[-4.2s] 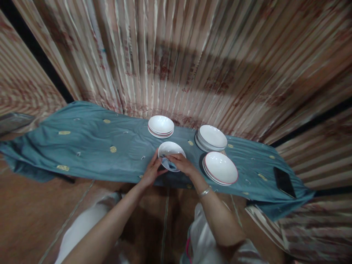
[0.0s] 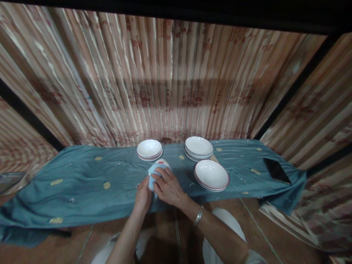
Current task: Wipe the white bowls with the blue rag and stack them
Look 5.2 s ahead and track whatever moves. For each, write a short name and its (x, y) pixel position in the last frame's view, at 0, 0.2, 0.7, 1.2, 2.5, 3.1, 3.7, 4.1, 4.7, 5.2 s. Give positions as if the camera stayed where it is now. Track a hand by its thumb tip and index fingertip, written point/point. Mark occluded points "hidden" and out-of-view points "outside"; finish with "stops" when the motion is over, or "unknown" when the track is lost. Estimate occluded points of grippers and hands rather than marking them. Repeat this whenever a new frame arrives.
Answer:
white bowl with red flowers: (160, 172) (159, 175) (156, 174) (155, 178) (154, 178) (149, 179) (147, 183) (147, 183) (151, 177) (151, 179)
blue rag: (155, 175) (160, 165) (149, 174) (164, 170) (160, 167) (162, 170) (160, 182) (155, 188) (146, 182) (152, 180)
left hand: (151, 177)/(153, 176) (150, 177)/(152, 177) (145, 179)/(148, 178) (144, 177)/(148, 173) (144, 176)/(149, 174) (138, 180)/(142, 173) (134, 185)/(138, 178) (135, 185)/(140, 178) (141, 181)/(145, 177) (141, 180)/(146, 174)
right hand: (155, 183)/(150, 175) (156, 178)/(154, 167) (148, 188)/(142, 177) (163, 168)/(161, 161) (160, 171)/(157, 161) (160, 172)/(161, 165) (153, 196)/(159, 178) (151, 209)/(151, 189) (147, 197)/(141, 187) (152, 185)/(149, 172)

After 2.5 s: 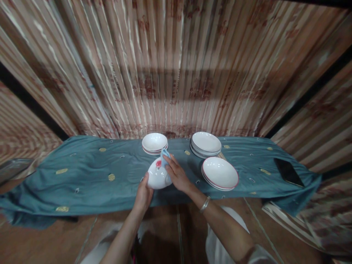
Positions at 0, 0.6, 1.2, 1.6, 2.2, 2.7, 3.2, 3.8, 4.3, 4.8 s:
white bowl with red flowers: (159, 173) (154, 173) (151, 176) (152, 177) (156, 171) (155, 173) (155, 174) (153, 176) (153, 176) (159, 170)
blue rag: (166, 162) (167, 165) (165, 177) (160, 183) (151, 177) (157, 174) (163, 169) (165, 173) (161, 185) (153, 181)
left hand: (149, 170)/(154, 168) (142, 174)/(147, 167) (139, 178)/(142, 171) (139, 178)/(145, 171) (146, 175)/(150, 171) (145, 174)/(150, 167) (145, 173)/(149, 166) (141, 177)/(146, 169) (141, 177)/(147, 169) (147, 174)/(151, 175)
right hand: (166, 166)/(163, 156) (166, 167)/(165, 160) (158, 190)/(164, 172) (155, 203)/(156, 184) (152, 191)/(146, 181) (157, 179)/(154, 167) (164, 172)/(163, 161) (162, 182)/(166, 167) (157, 203)/(160, 182) (153, 199)/(150, 188)

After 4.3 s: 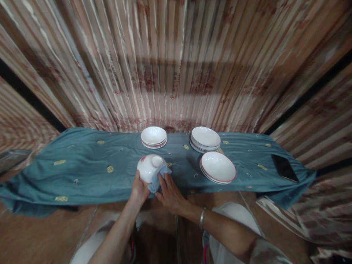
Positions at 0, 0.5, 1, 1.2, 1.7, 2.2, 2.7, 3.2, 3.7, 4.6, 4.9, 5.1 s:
white bowl with red flowers: (151, 169) (158, 163) (162, 165) (162, 166) (161, 165) (155, 169) (155, 172) (155, 170) (158, 167) (160, 171) (160, 173) (159, 174)
blue rag: (159, 178) (151, 174) (157, 161) (163, 153) (171, 156) (167, 162) (170, 165) (167, 171) (152, 168) (155, 177) (171, 175) (175, 174)
left hand: (139, 170)/(146, 163) (145, 167)/(149, 168) (148, 164)/(155, 162) (151, 164)/(157, 162) (149, 163)/(155, 160) (142, 169)/(148, 162) (144, 171)/(147, 164) (144, 169)/(149, 163) (145, 171)/(152, 164) (146, 172)/(155, 167) (149, 173)/(151, 167) (148, 173)/(151, 168)
right hand: (155, 195)/(158, 175) (151, 190)/(149, 180) (155, 175)/(152, 162) (162, 164)/(162, 151) (171, 155)/(168, 149) (168, 159)/(165, 155) (166, 172)/(167, 161) (165, 185)/(163, 170) (154, 183)/(147, 175) (161, 188)/(153, 182) (171, 188)/(167, 175) (171, 189)/(173, 172)

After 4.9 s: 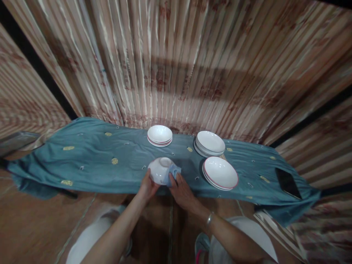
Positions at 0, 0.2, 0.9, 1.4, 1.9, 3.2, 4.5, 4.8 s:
white bowl with red flowers: (162, 171) (161, 171) (165, 169) (166, 171) (165, 172) (164, 172) (172, 172) (175, 172)
blue rag: (173, 174) (177, 174) (175, 156) (163, 156) (167, 156) (171, 163) (166, 155) (171, 150)
left hand: (151, 169)/(154, 164) (151, 169)/(154, 164) (155, 165)/(160, 160) (158, 164)/(161, 159) (156, 166)/(159, 160) (155, 166)/(159, 160) (177, 182)/(175, 178) (177, 186)/(176, 180)
right hand: (171, 187)/(169, 174) (171, 188)/(176, 171) (175, 155)/(170, 153) (164, 159)/(159, 158) (168, 161)/(165, 154) (167, 170)/(169, 161) (164, 165)/(161, 157) (173, 154)/(168, 155)

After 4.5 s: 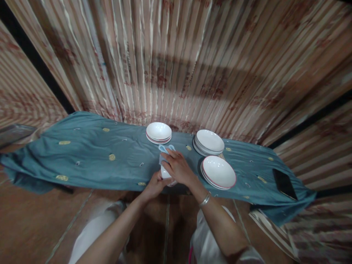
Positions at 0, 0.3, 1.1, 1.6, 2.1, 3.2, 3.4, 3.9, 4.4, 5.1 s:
white bowl with red flowers: (170, 169) (173, 170) (164, 168) (160, 164) (159, 163) (168, 164) (168, 168) (170, 169) (166, 162) (173, 166)
blue rag: (165, 153) (170, 148) (178, 163) (174, 165) (173, 165) (161, 157) (171, 153) (177, 155) (180, 156) (183, 154)
left hand: (175, 179)/(173, 176) (175, 184)/(174, 178) (164, 168)/(163, 161) (158, 163)/(157, 157) (157, 162)/(156, 155) (158, 160)/(165, 159) (168, 167)/(172, 167) (173, 172)/(174, 174) (171, 176)/(174, 173) (173, 182)/(173, 165)
right hand: (162, 163)/(160, 154) (172, 152)/(167, 153) (176, 153)/(169, 159) (174, 160)/(171, 158) (171, 168)/(173, 159) (161, 167)/(159, 158) (170, 157)/(167, 153) (180, 153)/(180, 161) (180, 155)/(177, 156) (184, 157)/(181, 153)

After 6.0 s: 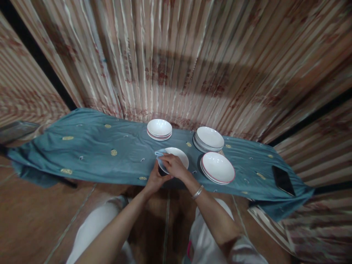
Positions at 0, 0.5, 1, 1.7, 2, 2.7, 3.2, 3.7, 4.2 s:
white bowl with red flowers: (173, 161) (174, 161) (173, 161) (172, 162) (170, 161) (168, 161) (182, 159) (224, 162) (221, 165)
blue rag: (161, 155) (169, 170) (185, 155) (182, 150) (183, 155) (186, 171) (206, 179) (249, 180) (242, 182)
left hand: (172, 175)/(163, 158) (173, 175)/(163, 156) (173, 174)/(163, 156) (173, 174)/(162, 156) (170, 174)/(160, 155) (168, 174)/(157, 153) (181, 177)/(168, 150) (224, 177)/(210, 151) (222, 179)/(210, 156)
right hand: (163, 160)/(156, 159) (174, 174)/(169, 176) (189, 161)/(183, 159) (185, 151)/(183, 154) unknown

